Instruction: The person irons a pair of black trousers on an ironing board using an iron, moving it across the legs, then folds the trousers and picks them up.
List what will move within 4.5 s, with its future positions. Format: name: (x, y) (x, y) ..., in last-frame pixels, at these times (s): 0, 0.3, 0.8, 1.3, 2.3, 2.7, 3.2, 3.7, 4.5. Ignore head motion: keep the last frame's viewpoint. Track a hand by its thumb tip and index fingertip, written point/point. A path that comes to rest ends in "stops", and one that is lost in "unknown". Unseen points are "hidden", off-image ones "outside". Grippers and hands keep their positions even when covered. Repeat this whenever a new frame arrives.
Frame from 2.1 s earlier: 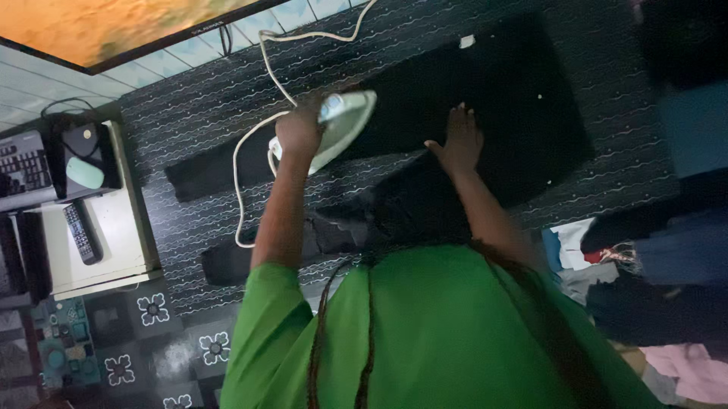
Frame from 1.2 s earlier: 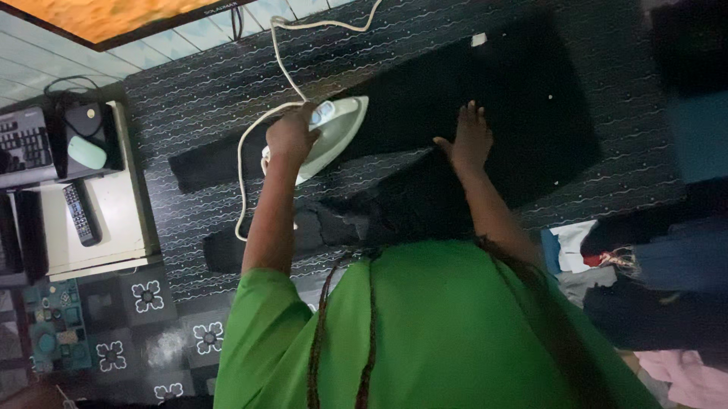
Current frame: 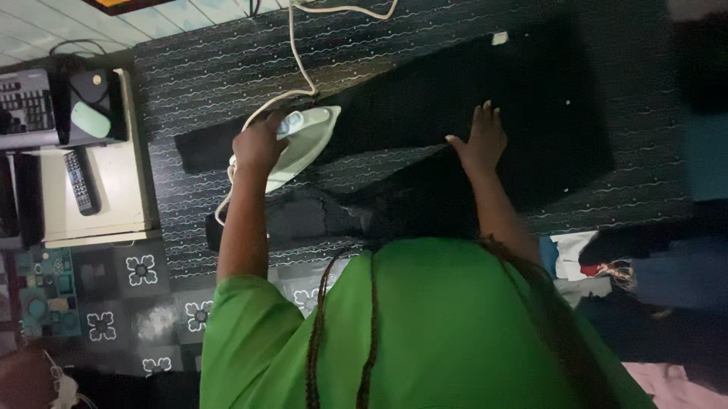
white corded iron: (296, 144) (288, 144) (311, 142) (322, 140) (264, 152) (269, 150) (281, 154) (234, 161) (221, 163)
left hand: (287, 145)/(280, 116) (282, 139)/(268, 114) (307, 140)/(298, 117) (317, 137)/(313, 115) (257, 147)/(240, 134) (266, 146)/(248, 130) (281, 149)/(264, 122) (226, 142)/(202, 133) (217, 150)/(196, 142)
right hand: (450, 140)/(481, 105) (453, 140)/(484, 106) (456, 140)/(488, 107) (457, 141)/(491, 108) (455, 140)/(493, 108) (461, 141)/(493, 110) (379, 163)/(362, 131) (372, 167)/(367, 140) (374, 166)/(369, 141)

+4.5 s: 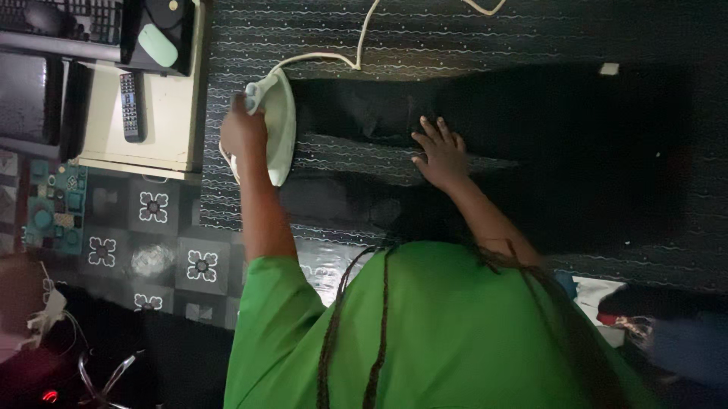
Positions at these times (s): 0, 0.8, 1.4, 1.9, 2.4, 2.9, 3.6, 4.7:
white corded iron: (268, 125) (212, 113) (184, 149) (182, 139) (198, 131) stops
black trousers: (506, 145) (506, 145) (506, 145) (506, 145) (506, 145) (501, 158) (508, 180) (502, 164)
left hand: (262, 109)/(243, 96) (213, 140)/(188, 131) (209, 168)/(179, 161) (208, 155)/(185, 158) (314, 151)/(293, 132) (331, 151)/(323, 130) (348, 183)/(354, 164) (370, 157)/(361, 130)
right hand: (414, 162)/(415, 134) (417, 159)/(420, 132) (415, 159)/(418, 133) (422, 164)/(423, 137) (550, 184)/(566, 169) (586, 217)/(625, 214) (617, 227)/(630, 235) (597, 179)/(620, 155)

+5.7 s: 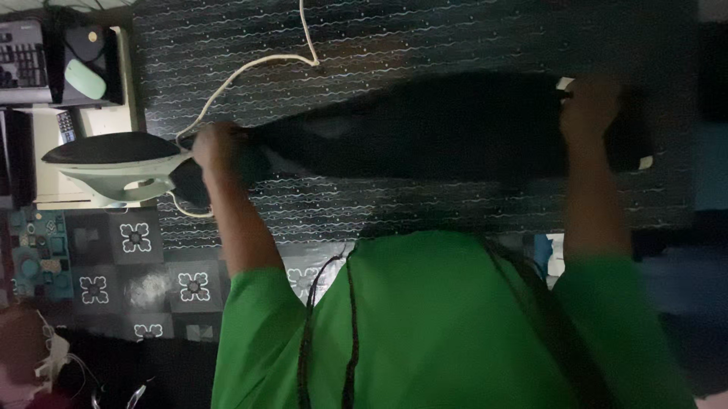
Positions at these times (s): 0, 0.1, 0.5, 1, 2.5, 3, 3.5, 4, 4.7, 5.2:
black trousers: (438, 130) (439, 130) (435, 140) (444, 60) (451, 161) (449, 155) (431, 146) (430, 142) (440, 164) (440, 164)
left hand: (245, 134)/(238, 127) (250, 134)/(246, 129) (253, 133)/(257, 132) (210, 112)/(204, 105) (300, 159)/(295, 155) (301, 137)/(298, 130) (304, 134)/(298, 121) (282, 117)/(272, 104) (292, 136)/(255, 132) (244, 159)/(210, 153)
right hand: (574, 94)/(573, 90) (573, 92)/(574, 86) (562, 114)/(563, 103) (666, 89)/(673, 78) (566, 120)/(567, 109) (565, 114)/(562, 97) (452, 137)/(452, 111) (452, 125)/(456, 105) (449, 115)/(455, 99) (368, 184)/(367, 149)

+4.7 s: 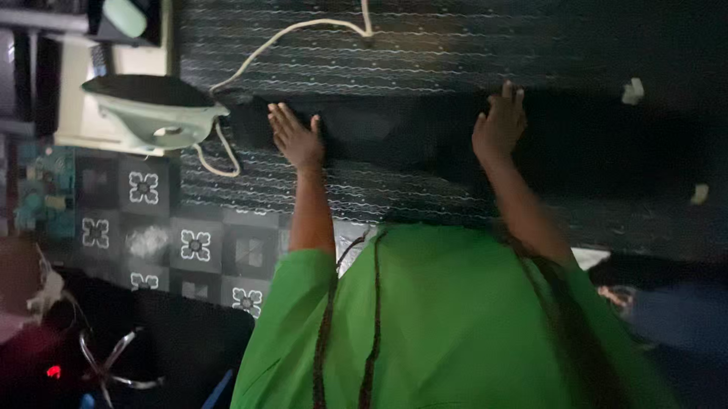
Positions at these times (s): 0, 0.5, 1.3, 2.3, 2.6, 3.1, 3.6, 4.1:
white corded iron: (156, 110) (156, 110) (158, 128) (551, 205) (663, 210) (712, 215) (709, 206) (691, 207)
left hand: (317, 114)/(279, 104) (266, 131)/(232, 119) (182, 143)/(144, 136) (437, 149)/(448, 119) (575, 169)/(585, 143) (613, 184)/(618, 152) (607, 177)/(611, 146) (594, 188)/(598, 156)
right hand: (481, 114)/(489, 99) (387, 173)/(392, 137) (381, 177)/(383, 137) (584, 176)/(618, 160) (609, 187)/(646, 157) (619, 187)/(639, 148) (624, 183)/(661, 145) (623, 171)/(643, 144)

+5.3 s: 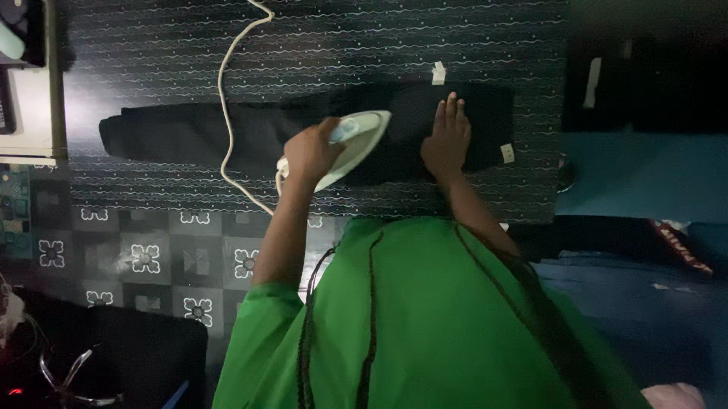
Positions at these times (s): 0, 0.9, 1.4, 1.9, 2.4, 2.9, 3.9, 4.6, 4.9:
white corded iron: (345, 145) (327, 151) (305, 138) (321, 136) (286, 136) (291, 130) (242, 143) (243, 134) (250, 137)
left hand: (343, 146)/(337, 120) (325, 153)/(320, 128) (303, 136)/(292, 111) (322, 140)/(315, 116) (284, 121)/(265, 111) (292, 123)/(276, 105) (236, 146)/(220, 122) (241, 131)/(225, 112) (245, 136)/(229, 113)
right hand: (437, 133)/(446, 99) (393, 138)/(411, 105) (397, 133)/(418, 101) (418, 120)/(432, 95) (421, 128)/(436, 95) (426, 130)/(441, 97) stops

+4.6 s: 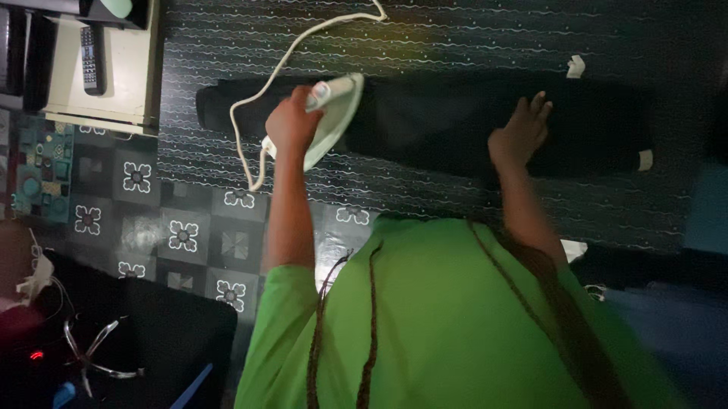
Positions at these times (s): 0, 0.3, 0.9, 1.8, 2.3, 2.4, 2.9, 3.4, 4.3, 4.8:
white corded iron: (325, 117) (332, 121) (320, 121) (317, 122) (325, 122) (322, 116) (319, 115) (317, 120) (290, 109) (228, 112)
left hand: (324, 114)/(311, 93) (328, 119)/(315, 95) (321, 113)/(306, 97) (314, 114)/(297, 97) (324, 115)/(308, 95) (322, 108)/(305, 91) (318, 104)/(301, 82) (314, 114)/(297, 92) (286, 110)/(278, 82) (223, 114)/(210, 88)
right hand: (506, 131)/(528, 97) (508, 133)/(528, 98) (508, 134)/(531, 101) (450, 136)/(470, 106) (451, 140)/(471, 109) (450, 139)/(469, 109) (450, 138)/(469, 107) (452, 139)/(469, 112) (375, 116)/(408, 90) (384, 112)/(411, 88)

